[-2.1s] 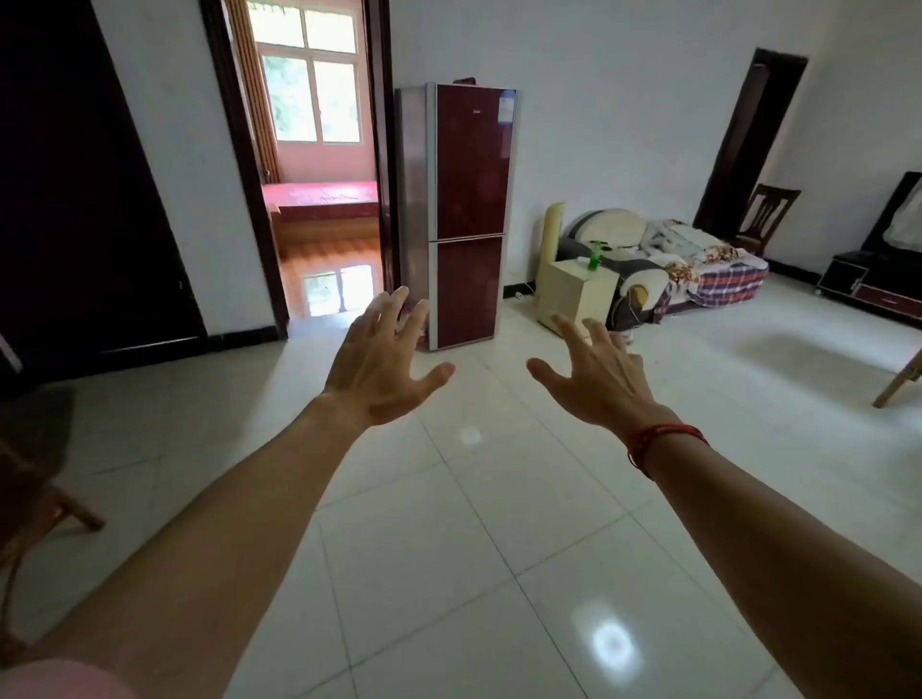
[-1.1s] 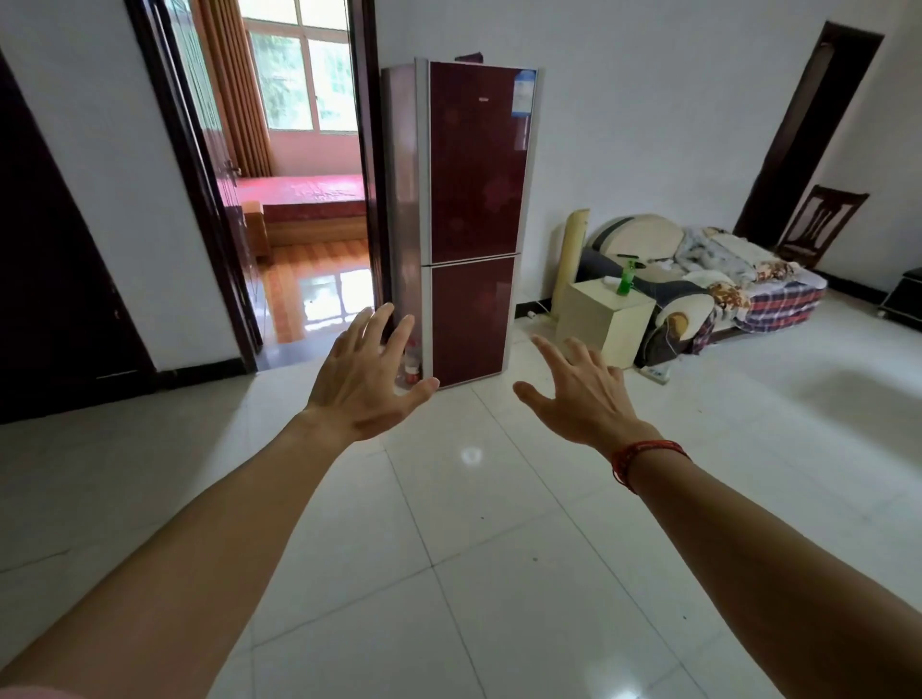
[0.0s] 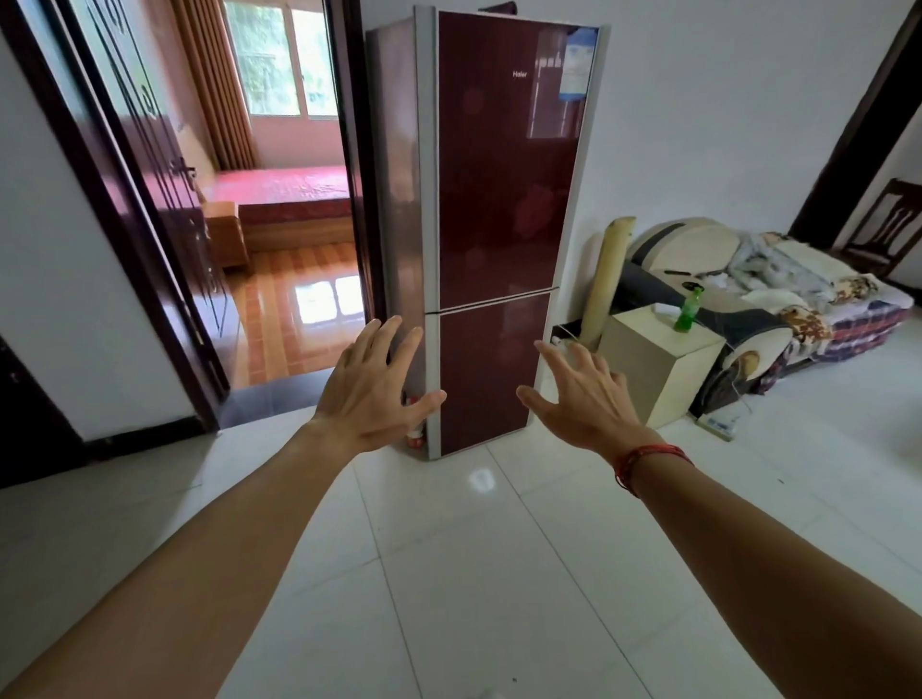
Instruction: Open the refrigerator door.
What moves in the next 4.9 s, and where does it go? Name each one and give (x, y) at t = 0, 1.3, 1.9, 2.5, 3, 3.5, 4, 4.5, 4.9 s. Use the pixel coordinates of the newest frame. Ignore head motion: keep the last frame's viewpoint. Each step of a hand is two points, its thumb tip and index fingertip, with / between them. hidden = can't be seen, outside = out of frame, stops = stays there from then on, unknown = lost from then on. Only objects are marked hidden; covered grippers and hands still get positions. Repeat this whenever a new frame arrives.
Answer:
maroon upper refrigerator door: (507, 163) (507, 163) (507, 163) (507, 163) (517, 148) (518, 145) (522, 153) (530, 168) (560, 181)
left hand: (441, 388)/(414, 330) (437, 224)/(423, 204) (437, 207)/(421, 189) (425, 135)/(413, 128) (421, 130)/(422, 130) (428, 133)/(423, 127) (452, 150)/(444, 133) (483, 167)/(482, 158) (505, 191)/(507, 178)
right hand: (519, 386)/(539, 337) (480, 218)/(492, 196) (470, 207)/(481, 186) (448, 203)/(462, 175) (434, 210)/(448, 174) (439, 217)/(453, 176) (449, 207)/(484, 173) (483, 211)/(522, 178) (531, 212)/(559, 185)

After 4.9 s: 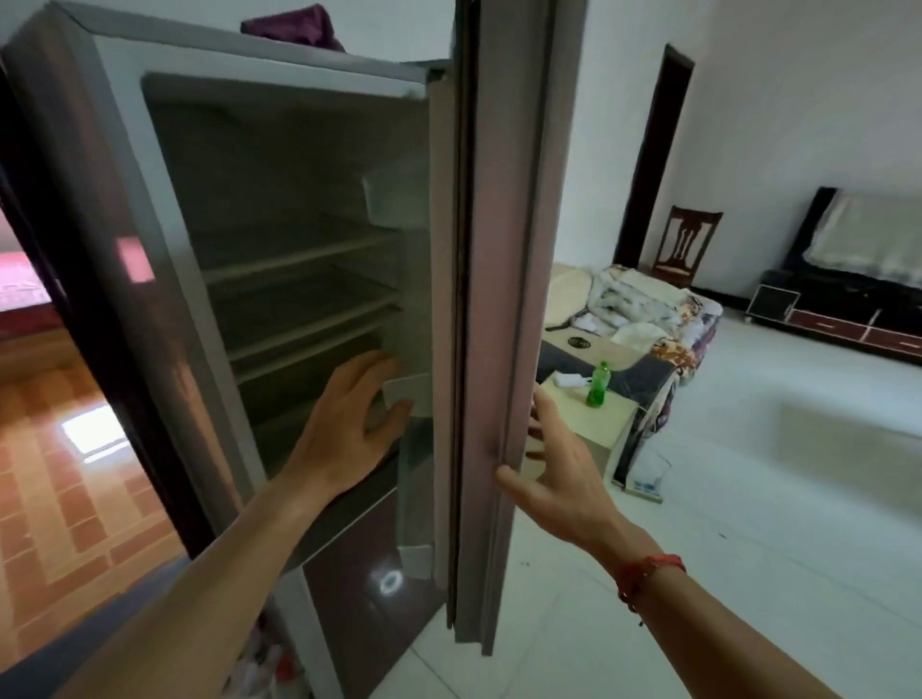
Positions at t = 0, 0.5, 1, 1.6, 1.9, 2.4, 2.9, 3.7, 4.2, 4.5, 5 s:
maroon upper refrigerator door: (483, 324) (551, 315) (583, 279) (582, 262) (584, 256) (581, 247) (588, 249) (620, 256) stops
left hand: (407, 403)/(399, 364) (500, 418)/(502, 385) (573, 406)/(593, 366) (621, 370)/(636, 334) (630, 365)/(647, 322) (654, 351)/(664, 307) (640, 344)/(646, 300) (483, 335)/(452, 292) (373, 337)/(340, 289) (398, 330)/(369, 285) (521, 322)/(502, 284)
right hand: (490, 461)/(521, 372) (644, 443)/(663, 381) (687, 417)/(748, 358) (711, 348)/(765, 312) (724, 317)/(764, 295) (719, 294)/(751, 280) (723, 296)/(754, 281) (533, 310)/(548, 264) (440, 327)/(448, 272) (459, 320)/(467, 268) (585, 320)/(600, 269)

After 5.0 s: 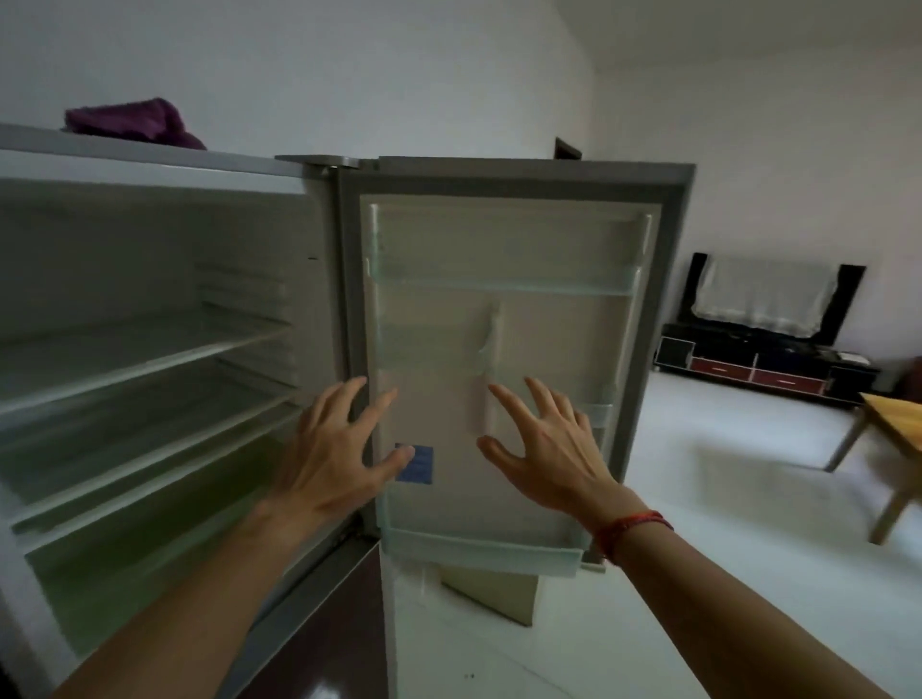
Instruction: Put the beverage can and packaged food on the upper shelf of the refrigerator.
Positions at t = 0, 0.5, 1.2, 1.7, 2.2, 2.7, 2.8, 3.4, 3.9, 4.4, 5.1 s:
left hand: (407, 446)/(388, 395) (577, 517)/(571, 441) outside outside outside outside outside outside outside outside outside
right hand: (480, 437)/(493, 375) (678, 550)/(718, 474) outside outside outside outside outside outside outside outside outside

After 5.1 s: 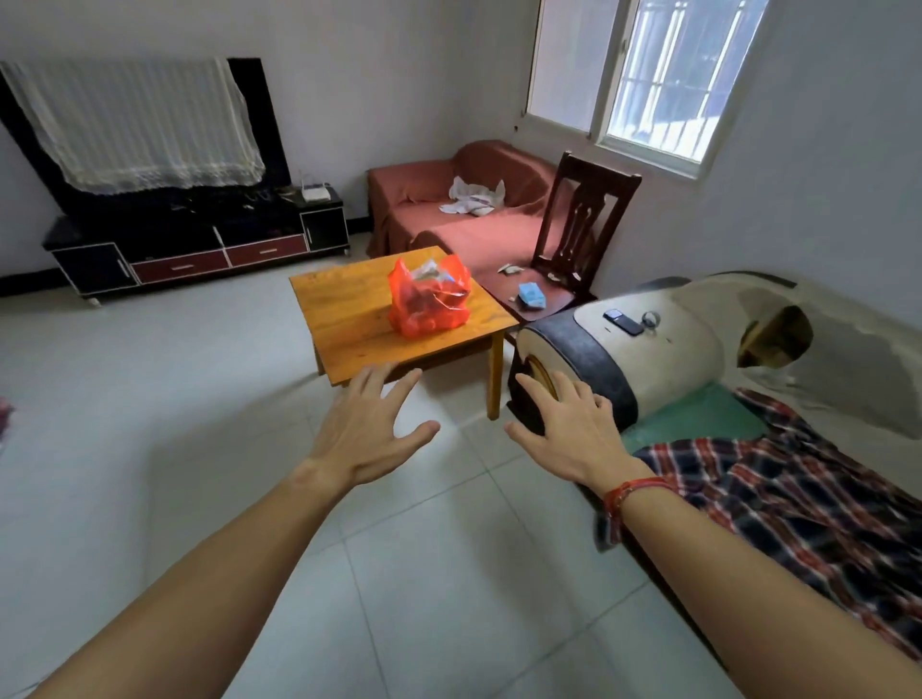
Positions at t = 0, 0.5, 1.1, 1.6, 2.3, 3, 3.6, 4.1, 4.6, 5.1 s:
blue and lilac beverage can: hidden hidden hidden hidden (412, 237) (410, 261) (408, 279) (411, 289) (411, 295) (417, 277)
white and brown food packet: (429, 274) (429, 274) (429, 274) (429, 274) (429, 274) (429, 274) (426, 276) (437, 274) (442, 273) (447, 258)
left hand: (434, 418)/(414, 369) (445, 310)/(427, 284) (421, 253)/(407, 236) (421, 238)/(409, 227) (421, 233)/(405, 228) (427, 251)/(416, 251) (415, 274)/(406, 277) (418, 283)/(401, 287) (420, 291)/(398, 290) (429, 275)/(408, 274)
right hand: (507, 417)/(521, 372) (495, 321)/(502, 294) (454, 261)/(461, 241) (445, 238)/(452, 225) (442, 243)/(444, 233) (431, 253)/(438, 249) (429, 268)/(440, 269) (445, 272)/(447, 272) (449, 271)/(450, 269) (453, 258)/(455, 255)

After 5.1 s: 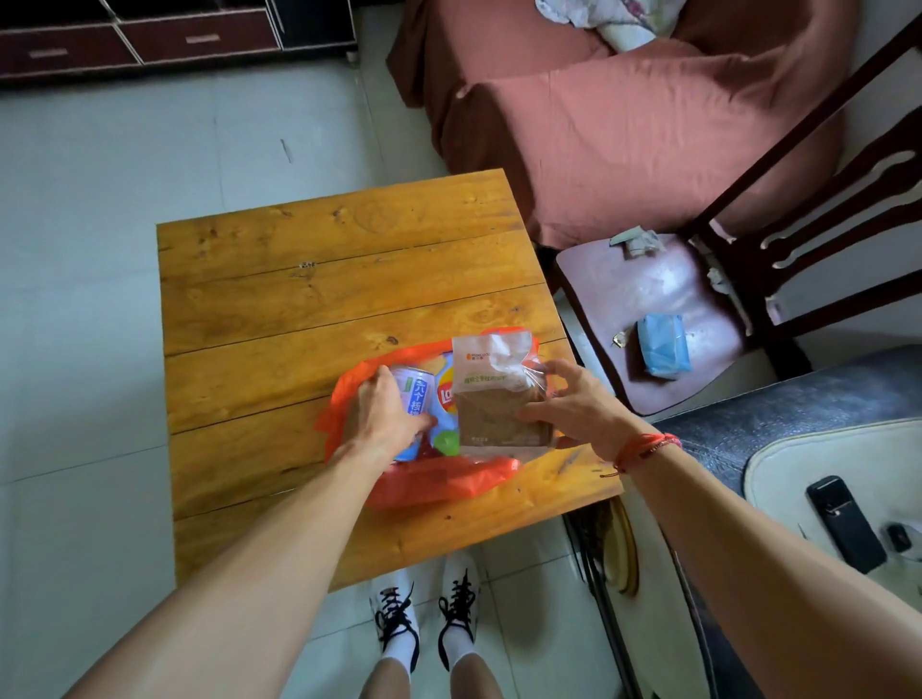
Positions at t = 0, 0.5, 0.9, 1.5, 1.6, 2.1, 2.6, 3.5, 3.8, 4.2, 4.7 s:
blue and lilac beverage can: (411, 408) (344, 303) hidden hidden hidden hidden hidden hidden hidden hidden hidden
white and brown food packet: (498, 393) (511, 276) hidden hidden hidden hidden hidden hidden hidden hidden hidden
left hand: (440, 421)/(390, 387) (409, 325)/(349, 259) unknown
right hand: (517, 415)/(525, 374) (546, 324)/(557, 253) unknown

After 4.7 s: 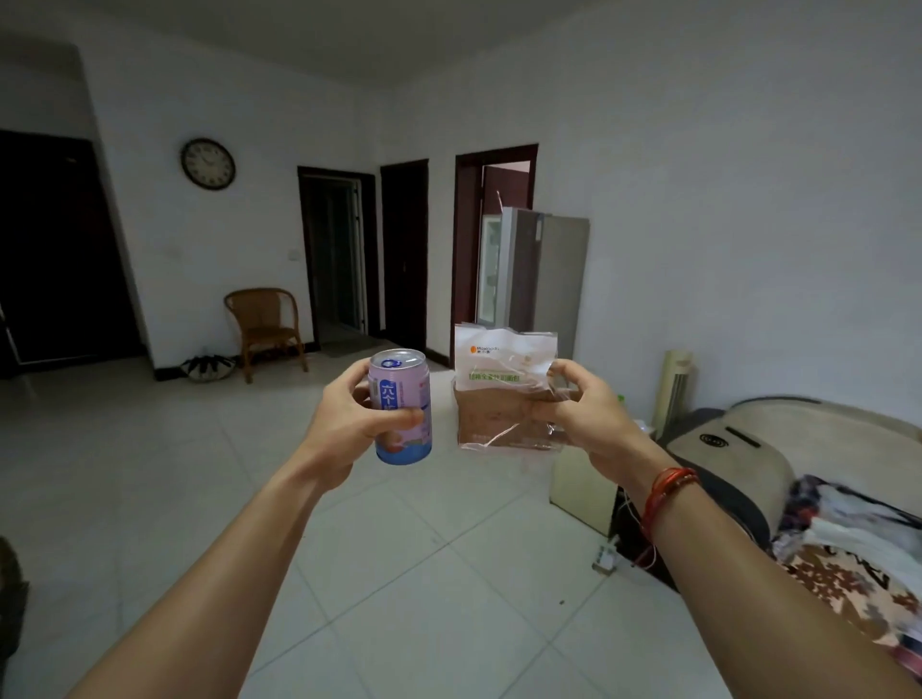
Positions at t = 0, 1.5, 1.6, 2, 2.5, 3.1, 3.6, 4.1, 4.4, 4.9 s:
blue and lilac beverage can: (401, 406) (384, 321) (389, 315) (397, 298) (390, 289) (398, 281) (415, 272) (431, 269) (442, 263) (466, 263)
white and brown food packet: (506, 388) (429, 319) (432, 315) (431, 298) (419, 291) (423, 284) (438, 277) (452, 273) (463, 268) (485, 267)
left hand: (418, 416)/(400, 364) (394, 323)/(384, 303) (398, 318)/(389, 299) (405, 300)/(396, 285) (397, 291)/(390, 278) (403, 283)/(398, 273) (419, 273)/(415, 266) (434, 271)/(432, 263) (443, 267)/(445, 259) (467, 267)/(468, 258)
right hand: (520, 414)/(522, 374) (436, 325)/(438, 310) (438, 321)/(440, 307) (437, 303)/(437, 291) (424, 295)/(423, 284) (425, 288)/(427, 279) (440, 280)/(444, 274) (453, 275)/(457, 269) (463, 271)/(468, 266) (485, 269)/(490, 266)

